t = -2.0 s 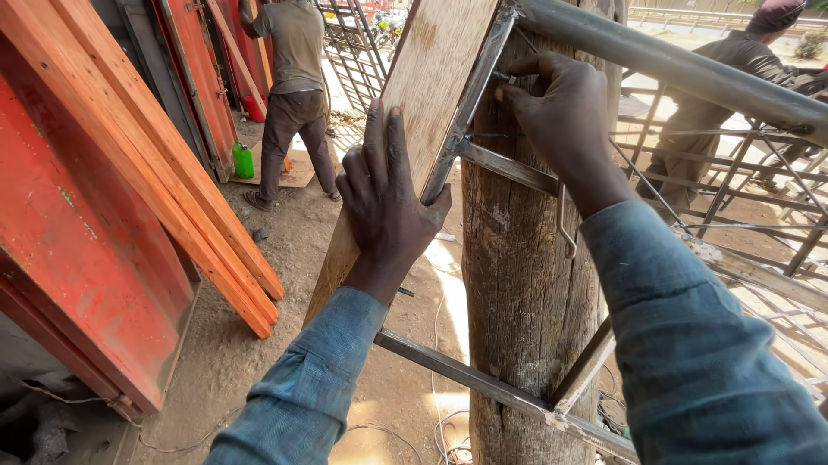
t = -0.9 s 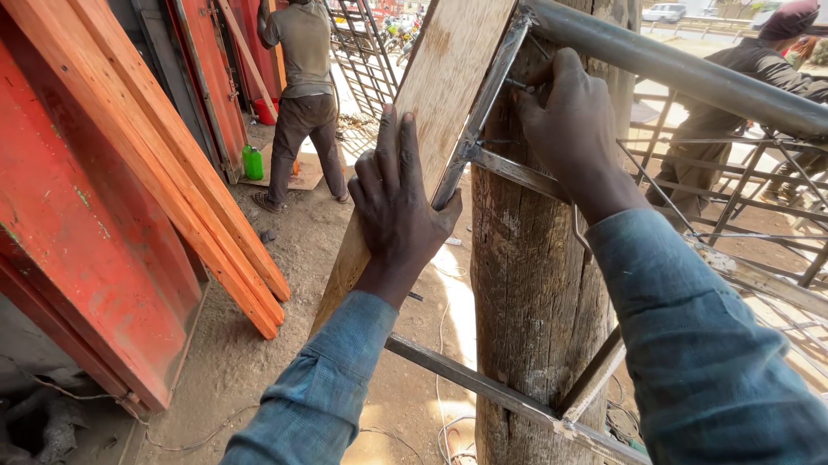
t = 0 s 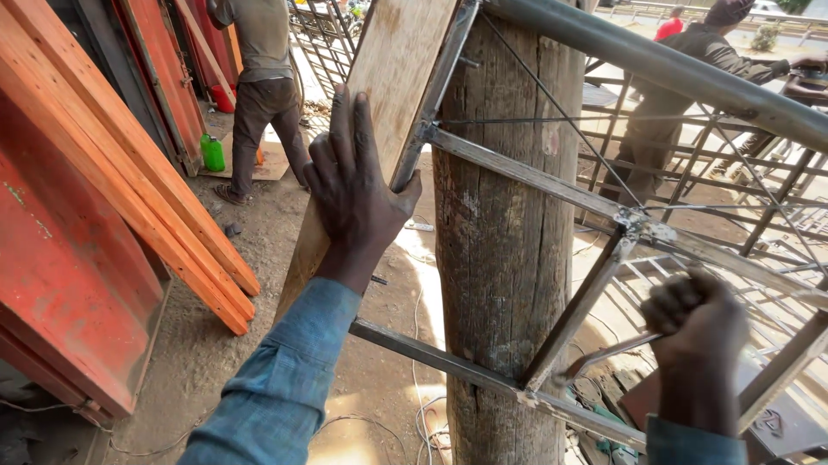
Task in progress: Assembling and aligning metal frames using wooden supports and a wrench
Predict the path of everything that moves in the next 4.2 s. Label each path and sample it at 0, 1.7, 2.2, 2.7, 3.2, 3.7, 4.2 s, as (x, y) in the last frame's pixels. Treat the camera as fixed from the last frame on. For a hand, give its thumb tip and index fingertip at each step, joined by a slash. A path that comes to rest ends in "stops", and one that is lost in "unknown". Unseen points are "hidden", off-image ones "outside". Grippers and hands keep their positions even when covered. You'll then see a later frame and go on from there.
ring wrench: (627, 345) outside outside hidden hidden hidden hidden
welded metal frame panel: (643, 230) outside outside outside outside outside outside
right hand: (680, 266)/(675, 264) outside outside outside outside unknown

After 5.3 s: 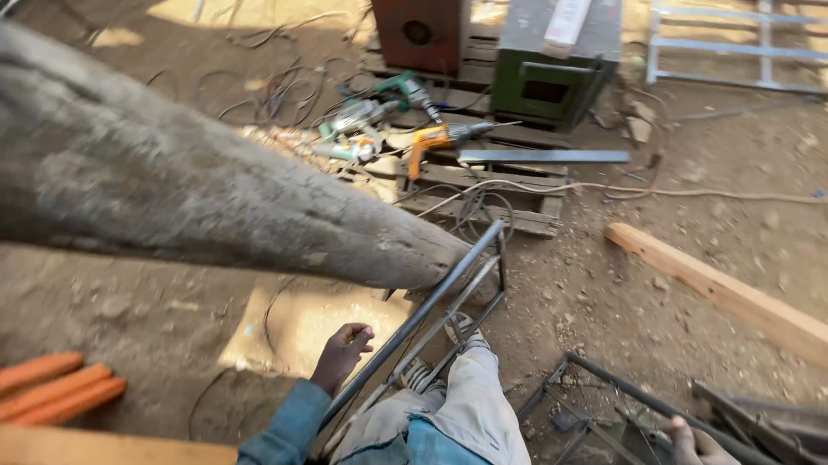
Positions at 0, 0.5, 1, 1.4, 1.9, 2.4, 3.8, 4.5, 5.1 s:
ring wrench: hidden hidden (390, 416) (383, 447) (404, 405) (390, 410) outside outside outside
welded metal frame panel: (621, 420) hidden hidden hidden hidden hidden outside outside hidden
left hand: (370, 330)/(371, 331) (323, 388)/(338, 372) outside/(321, 462) outside/(316, 461) outside outside outside outside outside
right hand: (651, 390)/(639, 398) (319, 408)/(331, 407) (338, 373)/(346, 387) (354, 427)/(356, 440) (354, 401)/(364, 410) (346, 412)/(351, 418) outside outside (327, 464)/outside

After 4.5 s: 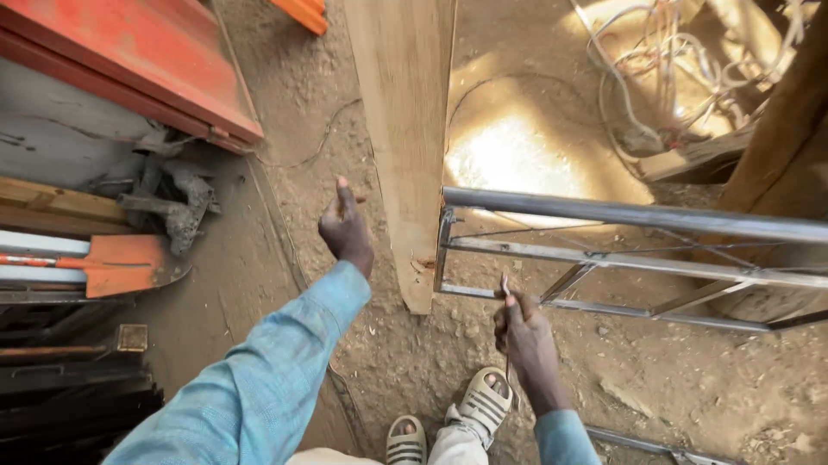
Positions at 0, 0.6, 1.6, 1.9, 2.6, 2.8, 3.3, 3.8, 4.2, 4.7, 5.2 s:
ring wrench: (506, 338) (485, 274) (464, 287) (478, 274) (458, 269) (454, 273) (455, 280) (454, 281) (461, 264) (448, 274) (443, 268)
small metal nut: hidden (454, 223) (454, 223) (454, 223) (450, 230) (449, 232) (447, 236) (445, 233) (441, 239) stops
left hand: (342, 182)/(367, 202) (378, 232)/(391, 225) (385, 234)/(391, 245) (380, 243)/(386, 248) (378, 241)/(386, 245) (378, 241)/(386, 248) (377, 240)/(385, 248) (377, 241)/(383, 252) (375, 243)/(385, 246) (372, 245)/(383, 244) (374, 249)/(384, 250)
right hand: (510, 297)/(490, 296) (480, 243)/(467, 242) (452, 243)/(453, 250) (472, 250)/(473, 246) (447, 233)/(448, 229) (445, 240)/(446, 239) (443, 237)/(443, 241) (441, 246)/(443, 251) (448, 249)/(438, 245) (446, 272)/(435, 264) (445, 272)/(436, 243)

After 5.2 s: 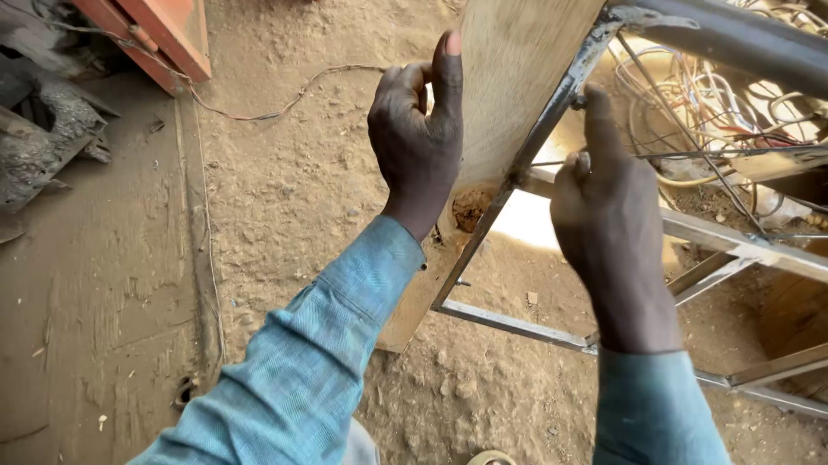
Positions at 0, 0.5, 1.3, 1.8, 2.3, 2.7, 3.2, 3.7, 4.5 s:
ring wrench: (582, 165) (587, 217) (584, 215) (583, 214) (594, 217) (584, 218) (572, 228) (521, 356) (479, 343)
small metal nut: (578, 101) (580, 105) (588, 99) (602, 108) (608, 107) (605, 109) (609, 110) hidden hidden
left hand: (455, 55)/(446, 113) (454, 48)/(435, 120) (455, 46)/(441, 118) (468, 48)/(447, 118) (468, 48)/(450, 119) (468, 49)/(450, 120) (470, 50)/(451, 121) (438, 256)/(471, 295) (370, 201)/(401, 226)
right hand: (590, 172)/(583, 98) (583, 198)/(581, 222) (592, 174)/(604, 86) (624, 77)/(585, 123) (586, 123)/(585, 96) (613, 85)/(584, 104) (622, 117)/(608, 121) (489, 343)/(474, 340) (462, 297)/(461, 293)

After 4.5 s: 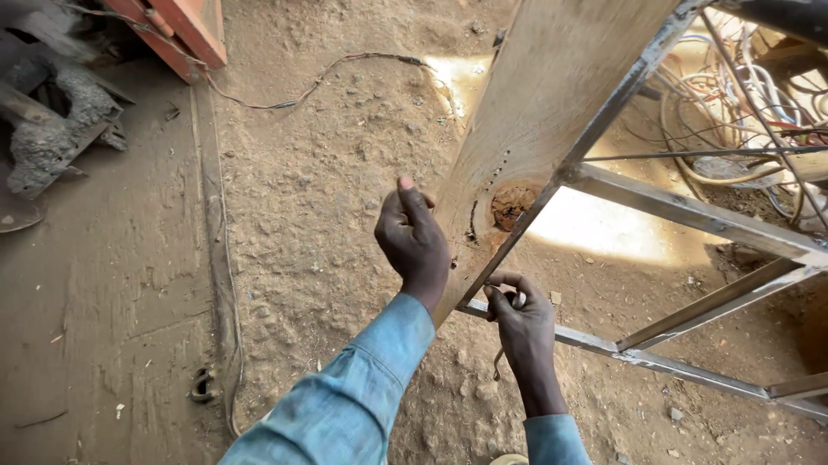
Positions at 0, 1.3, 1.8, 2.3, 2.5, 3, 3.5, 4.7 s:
ring wrench: (506, 336) (514, 329) (518, 326) (517, 326) (516, 325) (526, 331) (521, 335) (510, 357)
small metal nut: (490, 287) (485, 288) (489, 288) (495, 289) (496, 293) (503, 289) stops
right hand: (489, 288)/(488, 284) (501, 318)/(484, 303) (506, 322)/(486, 306) (505, 330)/(488, 299) (512, 327)/(497, 286) (518, 325)/(494, 302) (513, 328)/(492, 310) (510, 281)/(499, 289)

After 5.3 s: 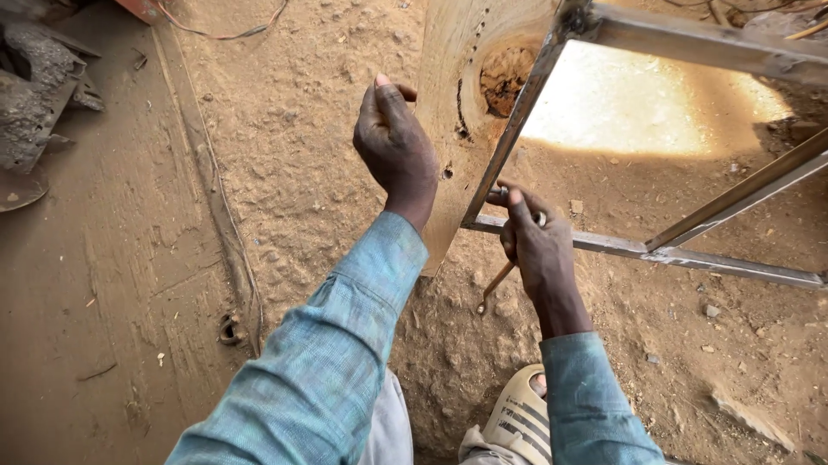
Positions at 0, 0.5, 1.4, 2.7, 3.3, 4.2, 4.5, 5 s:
ring wrench: (510, 267) (511, 267) (511, 268) (484, 266) (478, 266) (548, 274) (644, 268) outside
left hand: (376, 81)/(414, 100) (378, 82)/(414, 101) (374, 89)/(411, 101) (374, 87)/(407, 108) (372, 85)/(404, 106) (502, 214)/(544, 235) (529, 200)/(538, 234) (608, 430)/(651, 412)
right hand: (510, 196)/(498, 187) (506, 193)/(496, 191) (505, 190)/(489, 194) (501, 190)/(491, 178) (506, 202)/(490, 189) (532, 263)/(517, 259) (618, 245)/(583, 220) outside

